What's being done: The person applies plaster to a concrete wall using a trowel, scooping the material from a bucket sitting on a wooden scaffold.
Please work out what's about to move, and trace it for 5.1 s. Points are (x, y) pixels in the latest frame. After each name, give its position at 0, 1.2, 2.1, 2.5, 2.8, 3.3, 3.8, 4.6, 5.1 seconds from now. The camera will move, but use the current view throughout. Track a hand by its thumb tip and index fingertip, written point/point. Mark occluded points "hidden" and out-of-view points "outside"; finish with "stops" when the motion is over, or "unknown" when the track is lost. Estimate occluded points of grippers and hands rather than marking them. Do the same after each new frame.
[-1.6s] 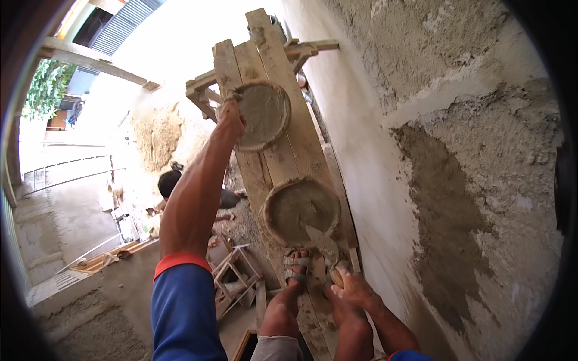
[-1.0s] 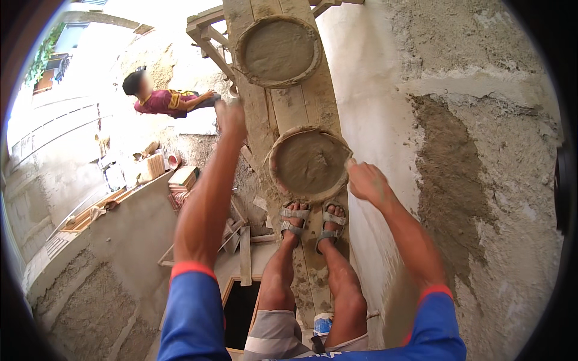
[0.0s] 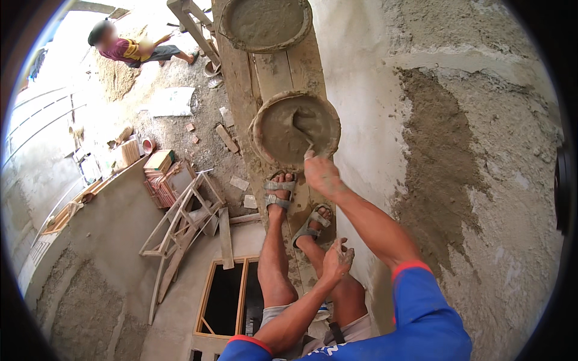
wooden-handled trowel: (305, 139) (309, 154) (341, 154) (512, 151) (385, 156) (306, 143) (312, 154) (456, 199) (309, 133)
left hand: (351, 250)/(344, 239) (351, 249)/(345, 238) (350, 235)/(346, 220) (353, 230)/(349, 215) (352, 241)/(348, 228) (347, 250)/(342, 237) (347, 245)/(342, 233) (351, 245)/(348, 234) (347, 250)/(342, 238)
right hand: (311, 169)/(313, 160) (319, 171)/(328, 164) (366, 191)/(376, 166) (511, 173)/(516, 166) (402, 186)/(405, 166) (317, 159)/(318, 150) (331, 175)/(334, 161) (448, 219)/(459, 197) (318, 151)/(321, 145)

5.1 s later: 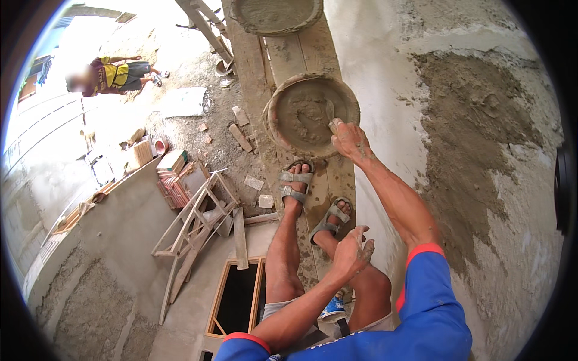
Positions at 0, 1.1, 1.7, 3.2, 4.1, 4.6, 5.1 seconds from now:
wooden-handled trowel: (327, 117) (480, 115) (439, 119) hidden (328, 131) (325, 134) (337, 134)
left hand: (370, 242)/(365, 229) (379, 216)/(374, 202) (368, 234)/(365, 222) (372, 223)/(365, 213) (378, 241)/(372, 229) (370, 241)/(363, 230) (371, 236)/(367, 222)
right hand: (337, 136)/(340, 129) (498, 156)/(492, 136) (441, 146)/(449, 135) unknown

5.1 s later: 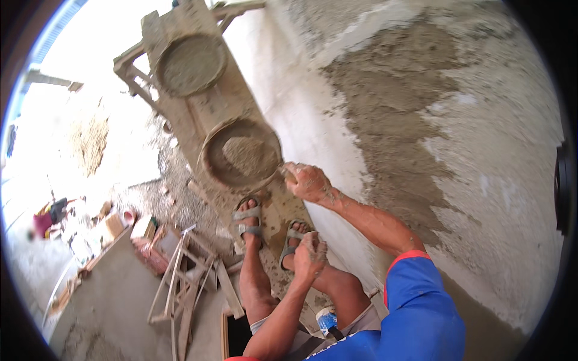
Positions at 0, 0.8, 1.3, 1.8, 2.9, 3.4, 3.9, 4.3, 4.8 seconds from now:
wooden-handled trowel: (266, 164) (483, 159) (285, 145) (255, 153) (418, 150) (472, 176) (278, 146) (231, 154) (286, 151)
plaster bucket: (241, 154) (241, 154) (241, 154) (238, 155) (250, 155) (250, 155) (235, 165) (226, 177) (241, 181)
left hand: (325, 244)/(318, 233) (331, 231)/(324, 219) (308, 248)/(301, 237) (228, 183)/(227, 180) (218, 291)/(215, 284) (232, 250)/(226, 241) (250, 180)/(244, 177) (241, 187)/(232, 177) (246, 204)/(234, 193)
right hand: (290, 180)/(290, 167) (484, 183)/(487, 161) (308, 157)/(306, 153) (267, 159)/(266, 154) (466, 191)/(449, 155) (484, 202)/(480, 181) (294, 153)/(291, 150) (257, 158)/(256, 156) (306, 162)/(302, 155)

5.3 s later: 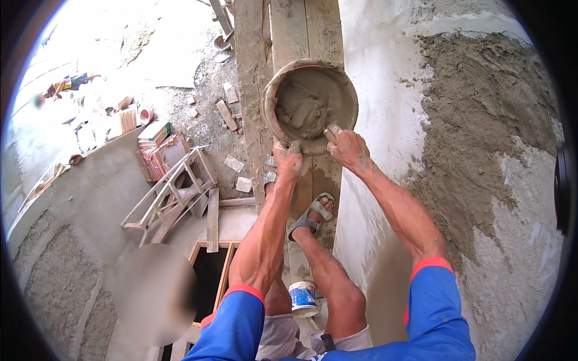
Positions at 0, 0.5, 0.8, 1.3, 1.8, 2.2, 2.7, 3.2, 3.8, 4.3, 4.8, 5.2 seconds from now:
wooden-handled trowel: (323, 128) (316, 140) (326, 140) (448, 214) (483, 228) (345, 119) (313, 136) (314, 132) (407, 214) (492, 254) (348, 116) (330, 138)
plaster bucket: (310, 106) (309, 126) stops
left hand: (298, 145)/(285, 133) (297, 154)/(291, 144) (285, 173)/(273, 159) (357, 265)/(365, 236) (363, 250)/(365, 231) (370, 258)/(370, 238) (378, 263)/(377, 245) (358, 262)/(362, 244) (361, 242)/(368, 227) (360, 249)/(365, 232) (290, 172)/(275, 162) (290, 154)/(283, 148)
right hand: (333, 145)/(333, 130) (336, 160)/(339, 148) (343, 167)/(346, 153) (464, 255)/(471, 223) (481, 246)/(490, 224) (358, 135)/(357, 130) (329, 150)/(329, 146) (327, 157)/(330, 142) (425, 251)/(438, 226) (484, 272)/(492, 252) (357, 131)/(355, 123) (354, 155)/(348, 146)

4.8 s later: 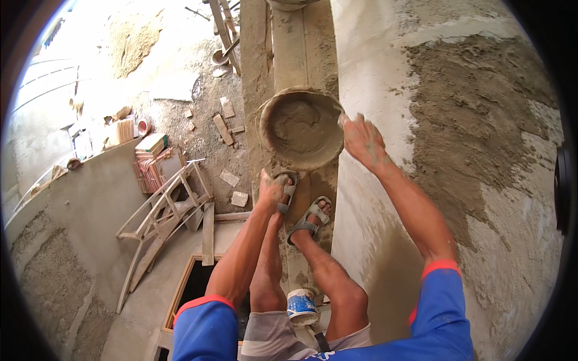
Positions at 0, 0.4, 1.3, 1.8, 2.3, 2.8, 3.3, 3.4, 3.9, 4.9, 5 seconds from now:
wooden-handled trowel: (338, 117) (322, 140) (317, 139) (384, 152) hidden (398, 216) (350, 130) (333, 117) (297, 115) (319, 157) (317, 160)
left hand: (285, 174)/(270, 166) (286, 156)/(279, 151) (291, 155)/(282, 146) (286, 187)/(274, 172) (335, 222)/(332, 205) (297, 166)/(287, 159) (286, 157)/(282, 149) (281, 154)/(279, 144) (280, 141)/(280, 131) (289, 151)/(286, 134) (290, 152)/(287, 134)
right hand: (346, 131)/(344, 124) (345, 154)/(339, 147) (330, 159)/(332, 148) (401, 190)/(407, 169) unknown

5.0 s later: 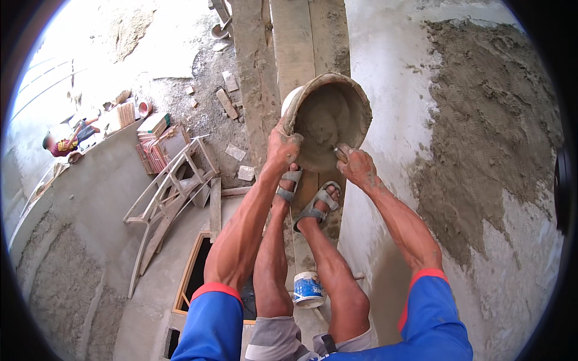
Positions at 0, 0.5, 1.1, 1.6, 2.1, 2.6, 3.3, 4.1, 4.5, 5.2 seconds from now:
wooden-handled trowel: (330, 144) (336, 151) (451, 233) hidden (462, 238) (399, 257) (446, 297) (412, 225) (383, 230) (382, 237)
plaster bucket: (325, 120) (344, 133) (415, 193) (409, 254) (472, 329) (486, 327) (444, 261) (399, 254) (399, 270) (404, 272)
left hand: (299, 137)/(295, 116) (299, 153)/(299, 127) (308, 186)/(306, 162) (296, 222)/(293, 189) (374, 268)/(383, 221) (391, 276)/(404, 231) (350, 226)/(347, 203) (338, 229)/(340, 202) (341, 240)/(347, 215) (346, 241)/(351, 220)
right hand: (343, 162)/(341, 148) (350, 176)/(353, 161) (450, 278)/(468, 248) unknown

